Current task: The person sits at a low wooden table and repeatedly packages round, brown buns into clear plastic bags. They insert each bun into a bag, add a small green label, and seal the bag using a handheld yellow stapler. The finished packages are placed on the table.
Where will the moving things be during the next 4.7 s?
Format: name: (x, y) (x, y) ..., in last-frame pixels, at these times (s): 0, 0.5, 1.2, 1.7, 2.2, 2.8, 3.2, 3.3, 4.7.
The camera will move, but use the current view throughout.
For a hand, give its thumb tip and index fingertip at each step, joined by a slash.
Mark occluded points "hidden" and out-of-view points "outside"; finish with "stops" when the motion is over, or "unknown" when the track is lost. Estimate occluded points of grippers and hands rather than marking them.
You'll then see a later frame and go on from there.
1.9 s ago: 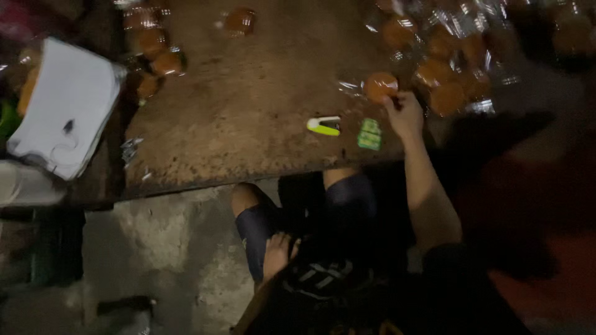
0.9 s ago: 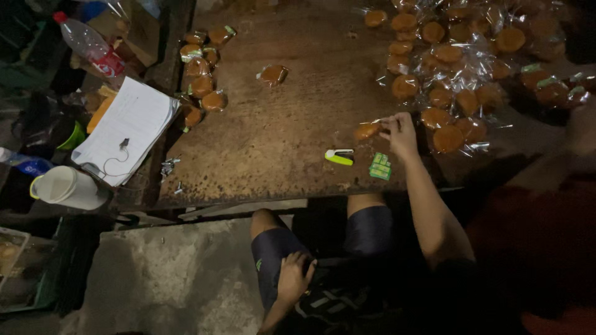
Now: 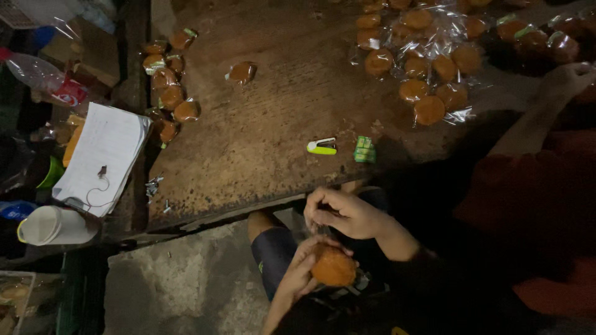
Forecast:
round brown bun in clear bag: (332, 267) (313, 234) (323, 229) (332, 228) (331, 235) (317, 206) (320, 206) (320, 207) (317, 212)
left hand: (309, 248)/(337, 240) (288, 220)/(293, 210) (298, 218)/(290, 199) (311, 230)/(322, 219) (310, 212)/(332, 223) (319, 214)/(297, 197) (318, 210)/(302, 192) (316, 209)/(303, 191) (313, 204)/(313, 202)
right hand: (313, 217)/(310, 217) (319, 209)/(319, 215) (332, 199)/(332, 208) (346, 200)/(344, 209) (332, 207)/(332, 201) (326, 195)/(322, 193) (326, 201)/(314, 201) (324, 203)/(313, 203) (315, 205)/(313, 196)

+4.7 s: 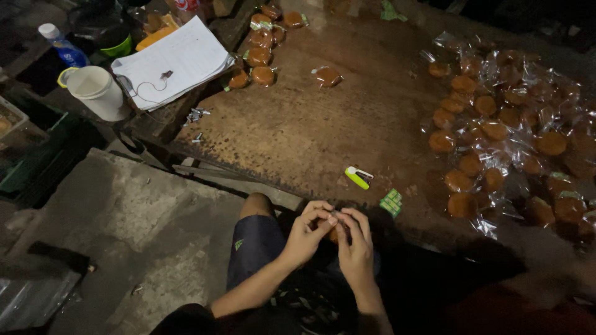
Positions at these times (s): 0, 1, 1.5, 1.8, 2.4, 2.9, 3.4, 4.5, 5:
round brown bun in clear bag: (334, 232) (316, 246) (315, 250) (314, 249) (323, 247) (347, 239) (350, 235) (337, 213) (345, 220)
yellow and white stapler: (359, 178) (359, 178) (359, 178) (359, 178) (359, 178) (359, 178) (359, 178) (360, 189) (364, 201)
small green label: hidden hidden hidden hidden (400, 213) (363, 211) (351, 216) (341, 202) (342, 204)
left hand: (333, 223)/(333, 221) (308, 234)/(309, 223) (309, 229)/(308, 224) (308, 229)/(306, 224) (318, 228)/(314, 225) (342, 222)/(338, 214) (345, 218)/(341, 214) (333, 203)/(327, 199) (344, 215)/(342, 209)
right hand: (339, 225)/(342, 216) (410, 214)/(414, 206) (402, 212)/(413, 203) (396, 216)/(404, 206) (399, 221)/(401, 213) (367, 218)/(365, 205) (355, 218)/(355, 210) (357, 181)/(366, 175) (376, 183)/(364, 197)

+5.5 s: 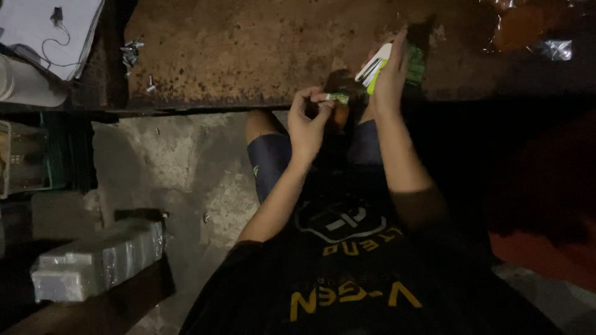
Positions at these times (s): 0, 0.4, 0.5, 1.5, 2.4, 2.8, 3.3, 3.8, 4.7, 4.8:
round brown bun in clear bag: (518, 30) (518, 30) (518, 30) (518, 30) (335, 132) (334, 149) (362, 127) (371, 128) (376, 114) (380, 116)
yellow and white stapler: (376, 68) (362, 80) (357, 77) (368, 62) stops
left hand: (327, 103)/(320, 92) (340, 110)/(332, 100) (337, 110)/(330, 101) (273, 100)/(285, 108) (322, 118)/(320, 131) (316, 133)/(328, 144) (350, 123)/(359, 124) (365, 146)/(341, 109) (357, 115)/(358, 108) (361, 122)/(355, 100)
right hand: (402, 39)/(380, 48) (357, 58)/(354, 73) (355, 57)/(353, 58) (565, 25)/(564, 30) (376, 117)/(395, 93) (389, 116)/(385, 131) (368, 130)/(374, 109) (374, 122)/(358, 118) (365, 113)/(367, 105) (374, 110)/(373, 100)

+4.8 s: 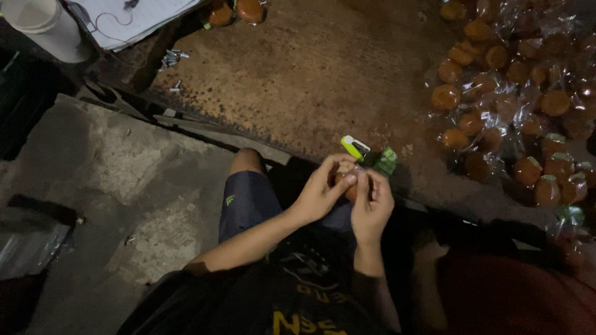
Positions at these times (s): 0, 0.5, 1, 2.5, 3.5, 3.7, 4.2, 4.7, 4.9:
round brown bun in clear bag: (353, 190) (344, 183) (330, 200) (320, 196) (313, 247) (314, 249) (319, 249) (316, 253) (313, 252)
small green label: hidden hidden hidden (383, 164) (321, 226) (318, 227) (324, 225) (319, 230) (318, 231)
left hand: (352, 179)/(352, 163) (345, 172)/(346, 172) (333, 184)/(327, 159) (318, 174)/(313, 166) (312, 227)/(311, 220) (311, 228)/(311, 220) (316, 226)/(314, 220) (315, 232)/(313, 228) (312, 232)/(312, 227)
right hand: (362, 175)/(362, 169) (349, 179)/(352, 166) (344, 187)/(344, 185) (387, 172)/(387, 167) (329, 229)/(321, 218) (324, 230)/(322, 220) (325, 230)/(323, 218) (323, 234)/(323, 224) (321, 235)/(320, 231)

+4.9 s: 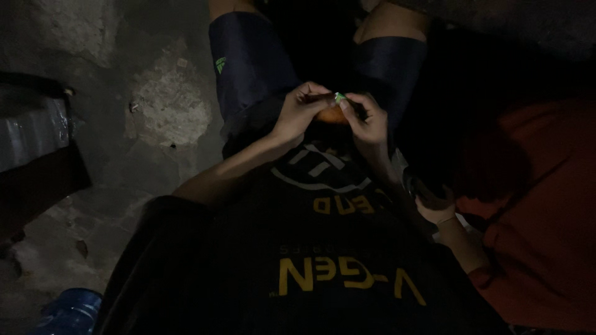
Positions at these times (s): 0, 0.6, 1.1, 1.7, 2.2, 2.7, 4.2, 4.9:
round brown bun in clear bag: (332, 114) (332, 109) (330, 75) (326, 80) (324, 82) (317, 70) hidden hidden
yellow and white stapler: hidden hidden outside (382, 33) outside outside stops
small green label: (339, 98) (340, 91) (334, 55) (328, 59) (323, 61) (314, 44) hidden hidden
left hand: (331, 99)/(331, 92) (329, 91)/(319, 77) (324, 56)/(310, 54) (348, 69)/(344, 62) (319, 71)/(317, 48) (309, 50)/(304, 27) (319, 75)/(318, 73) (319, 79)/(320, 75)
right hand: (342, 103)/(342, 96) (370, 75)/(370, 67) outside (395, 1)/(381, 11) outside (324, 67)/(337, 38) (354, 32)/(359, 36) (352, 37)/(357, 45)

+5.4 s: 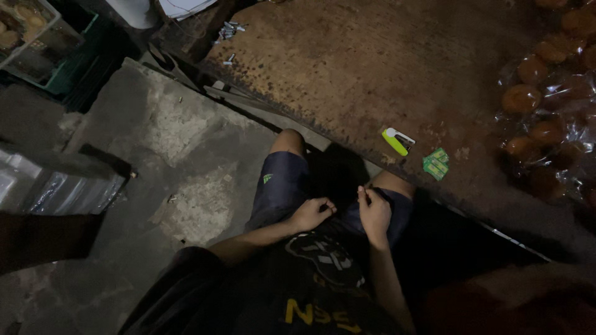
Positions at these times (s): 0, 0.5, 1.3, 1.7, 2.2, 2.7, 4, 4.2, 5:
round brown bun in clear bag: (544, 183) (544, 183) (544, 183) (544, 183) (565, 185) (553, 182) (365, 197) (362, 198) (366, 215)
left hand: (335, 209)/(334, 208) (332, 211)/(331, 209) (328, 211)/(330, 210) (334, 210)/(332, 208) (335, 209)/(334, 208) (331, 207)/(333, 206) (368, 197)/(373, 178) (359, 181)/(367, 175) (373, 181)/(384, 208)
right hand: (359, 187)/(362, 198) (359, 187)/(363, 195) (421, 185)/(415, 191) (548, 152)/(544, 162) (581, 170)/(584, 174) (593, 185)/outside (429, 186)/(410, 176) (398, 184)/(386, 190) (399, 195)/(410, 193)

